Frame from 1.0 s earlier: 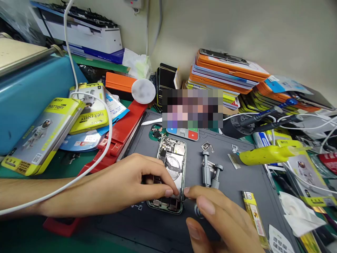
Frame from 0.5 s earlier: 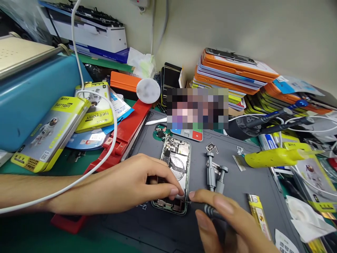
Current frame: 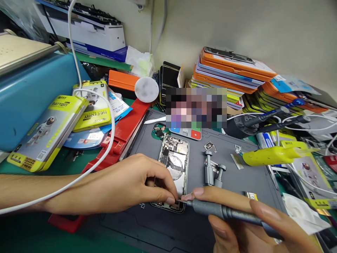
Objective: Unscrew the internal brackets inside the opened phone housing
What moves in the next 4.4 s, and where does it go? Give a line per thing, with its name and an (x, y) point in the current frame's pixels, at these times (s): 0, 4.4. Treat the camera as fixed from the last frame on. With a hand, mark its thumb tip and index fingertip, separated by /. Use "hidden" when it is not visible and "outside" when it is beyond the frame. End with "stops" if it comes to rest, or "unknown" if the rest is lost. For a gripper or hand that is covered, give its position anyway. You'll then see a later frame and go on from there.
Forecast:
gray precision screwdriver: (229, 214) (223, 190)
right hand: (212, 208)/(232, 193) (218, 190)/(242, 162)

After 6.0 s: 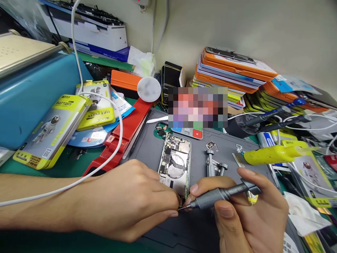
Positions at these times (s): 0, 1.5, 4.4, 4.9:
gray precision screwdriver: (222, 196) (223, 206) (205, 209) hidden
left hand: (170, 209)/(160, 218) (160, 221)/(162, 222) (155, 225)/(159, 222) (156, 220)/(156, 226)
right hand: (222, 197)/(243, 170) (204, 201)/(205, 191) (210, 206)/(196, 198) unknown

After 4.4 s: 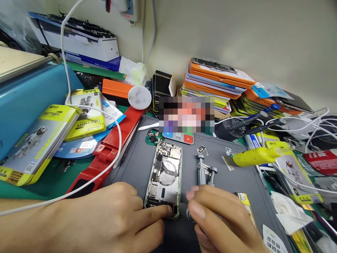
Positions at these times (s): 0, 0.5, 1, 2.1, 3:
gray precision screwdriver: (192, 214) hidden hidden (207, 194) (194, 184)
left hand: (146, 235)/(150, 232) (147, 231)/(146, 237) (165, 227)/(166, 228) (165, 208)/(173, 213) (166, 214)/(173, 224)

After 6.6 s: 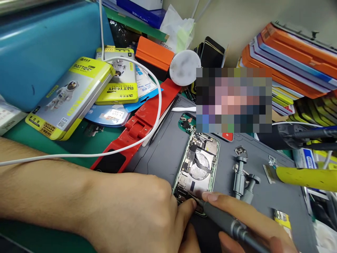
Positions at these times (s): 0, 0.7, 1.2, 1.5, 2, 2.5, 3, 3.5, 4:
gray precision screwdriver: hidden hidden (230, 229) (224, 228) (282, 202) (301, 220) (282, 216) (272, 209) (263, 201)
left hand: (168, 237)/(186, 224) (167, 240)/(181, 238) (187, 234)/(175, 239) (182, 229)/(183, 249) (219, 168)/(194, 183) (215, 197)/(209, 203) (212, 203)/(211, 207) (212, 203)/(215, 210) (215, 205)/(218, 214)

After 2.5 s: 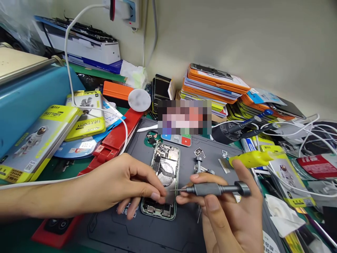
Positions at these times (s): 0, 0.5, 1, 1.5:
gray precision screwdriver: (213, 189) (202, 190) (200, 187) (198, 184)
left hand: (166, 192)/(166, 200) (163, 198)/(166, 203) (162, 198)/(168, 204) (163, 198)/(170, 206)
right hand: (214, 188)/(236, 161) (201, 186)/(217, 161) (198, 184)/(213, 158) (199, 186)/(210, 155)

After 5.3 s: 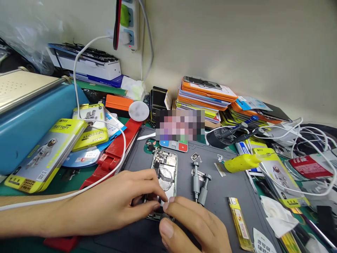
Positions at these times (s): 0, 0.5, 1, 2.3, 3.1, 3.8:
opened phone housing: (164, 182) (164, 182) (164, 182) (156, 180) (157, 187) (150, 196)
gray precision screwdriver: hidden hidden (230, 183) (216, 180) hidden hidden
gray screwdriver with silver cap: (203, 193) (203, 193) (203, 193) (203, 193) (202, 178) (198, 184)
left hand: (157, 203)/(169, 208) (154, 222)/(155, 215) (150, 217)/(162, 214) (146, 207)/(168, 187) (153, 197)/(164, 183) (141, 205)/(157, 191)
right hand: (168, 221)/(162, 224) (167, 222)/(160, 224) (226, 187)/(237, 156) (206, 179)/(210, 186) (204, 178)/(208, 183) (199, 177)/(208, 156)

